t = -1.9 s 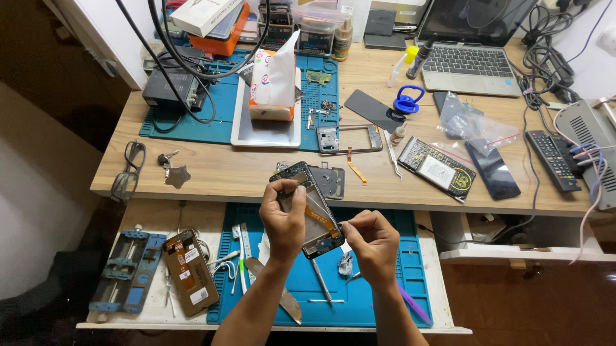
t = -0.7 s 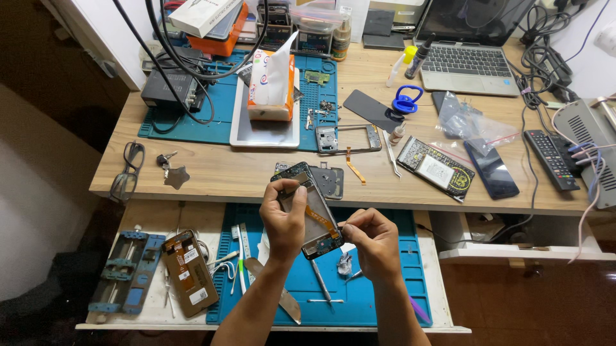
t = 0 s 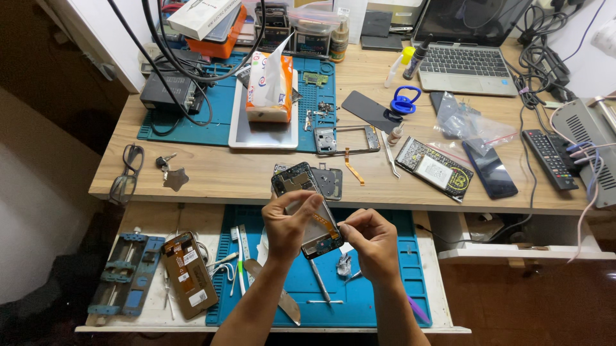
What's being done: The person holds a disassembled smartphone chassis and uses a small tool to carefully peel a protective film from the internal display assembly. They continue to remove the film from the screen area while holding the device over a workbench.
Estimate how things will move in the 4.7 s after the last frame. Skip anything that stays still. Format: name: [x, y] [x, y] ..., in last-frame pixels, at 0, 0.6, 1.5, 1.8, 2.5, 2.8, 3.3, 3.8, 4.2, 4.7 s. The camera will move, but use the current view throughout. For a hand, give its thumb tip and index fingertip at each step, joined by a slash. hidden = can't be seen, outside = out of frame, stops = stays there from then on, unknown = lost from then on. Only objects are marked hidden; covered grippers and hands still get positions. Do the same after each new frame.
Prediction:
small thin gray strip tool: hidden hidden [339, 224] [339, 224] [339, 223] [350, 220] [350, 225] [349, 230] hidden hidden
left hand: [324, 199]/[319, 195] [322, 195]/[319, 195] [313, 195]/[315, 205] [311, 198]/[312, 207] [309, 197]/[312, 206] [310, 195]/[312, 208] [319, 197]/[318, 202] [322, 199]/[321, 200] [326, 200]/[325, 199] [329, 203]/[328, 202]
right hand: [343, 227]/[345, 224] [340, 229]/[340, 224] [344, 227]/[346, 225] [342, 228]/[347, 227] [341, 229]/[345, 226] [358, 218]/[359, 217] [350, 244]/[349, 244] [360, 231]/[354, 225] [355, 233]/[343, 229] [344, 233]/[339, 236]

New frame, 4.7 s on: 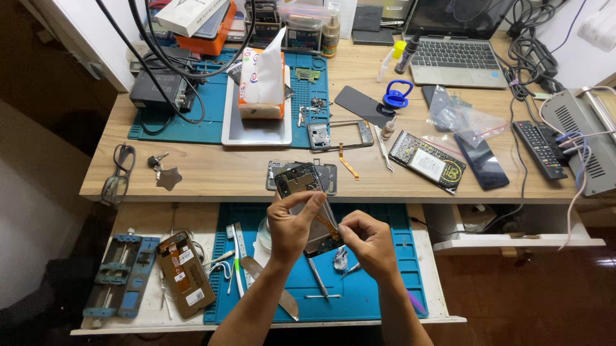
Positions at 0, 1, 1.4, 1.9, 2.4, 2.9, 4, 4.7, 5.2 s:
left hand: [324, 197]/[323, 196] [342, 215]/[326, 193] stops
right hand: [340, 228]/[335, 230] [345, 226]/[341, 235] [363, 221]/[355, 215] [356, 226]/[350, 220] [349, 225]/[348, 220] [348, 224]/[347, 218] [346, 221]/[346, 213] [348, 228]/[351, 223] [346, 227]/[350, 223]

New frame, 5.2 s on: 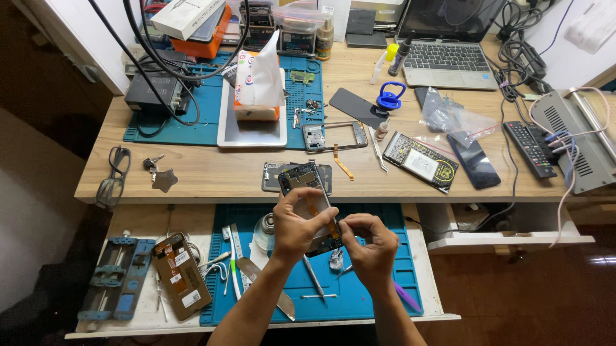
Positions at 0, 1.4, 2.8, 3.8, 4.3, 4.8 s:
disassembled smartphone chassis with orange flex cable: [312, 210] [321, 215] [327, 221] [332, 225] stops
left hand: [334, 211]/[320, 193] [334, 212]/[333, 202] [344, 220]/[340, 207] [351, 225]/[348, 212] stops
right hand: [341, 226]/[344, 222] [344, 214]/[349, 213] [351, 206]/[353, 206] [353, 199]/[357, 198] stops

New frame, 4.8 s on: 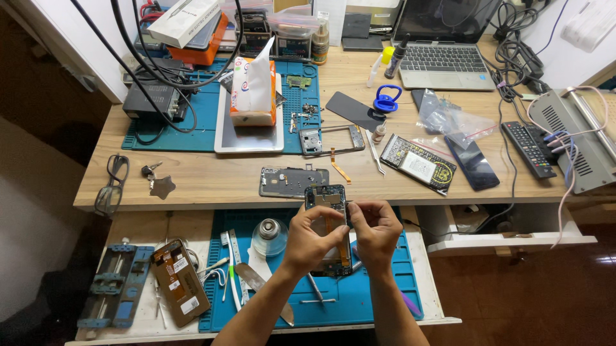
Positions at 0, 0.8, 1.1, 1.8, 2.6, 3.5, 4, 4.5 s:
disassembled smartphone chassis with orange flex cable: [328, 231] [329, 231] [314, 221] [314, 236] [332, 246] [329, 252] stops
small thin gray strip tool: [348, 203] [349, 204] [366, 197] [363, 184] stops
left hand: [346, 231]/[344, 219] [350, 231]/[343, 217] [337, 220]/[325, 215] [337, 235]/[310, 222] [331, 205]/[332, 200] [326, 214]/[325, 207] stops
right hand: [352, 204]/[355, 203] [353, 207]/[357, 206] [368, 197]/[371, 196] [350, 207]/[337, 207] [342, 225]/[333, 216] [335, 221]/[331, 219] stops

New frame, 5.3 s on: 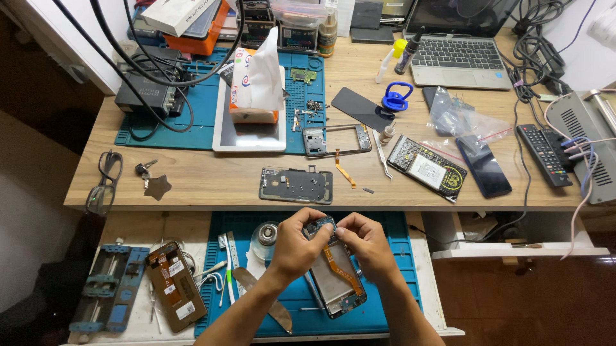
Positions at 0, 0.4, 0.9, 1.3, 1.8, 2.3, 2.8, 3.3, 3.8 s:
left hand: [329, 226]/[328, 219] [332, 228]/[332, 221] [332, 228]/[328, 218] [333, 228]/[330, 222] [330, 229]/[325, 221] [330, 222]/[326, 215] [337, 231]/[336, 219] stops
right hand: [336, 229]/[333, 231] [338, 230]/[332, 229] [337, 228]/[332, 228] [338, 228]/[333, 228] [339, 229]/[330, 227] [344, 231]/[334, 226] [345, 242]/[337, 241] [344, 238]/[337, 243] [341, 240]/[337, 242]

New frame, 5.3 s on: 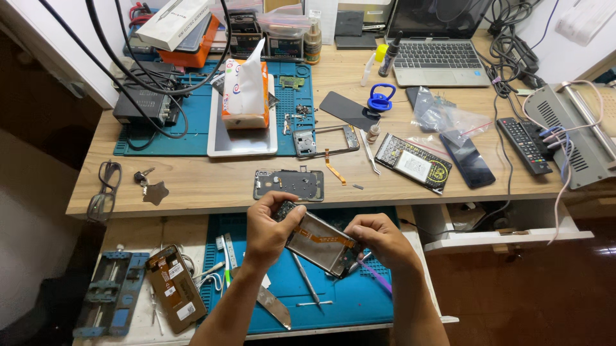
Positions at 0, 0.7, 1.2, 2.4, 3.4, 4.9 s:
disassembled smartphone chassis with orange flex cable: [318, 239] [321, 235] [328, 235] [332, 243] [334, 245] [336, 249]
left hand: [303, 210]/[299, 200] [313, 203]/[307, 193] [323, 201]/[320, 191] [329, 213]/[328, 201] [330, 214]/[329, 202] [337, 221]/[337, 209]

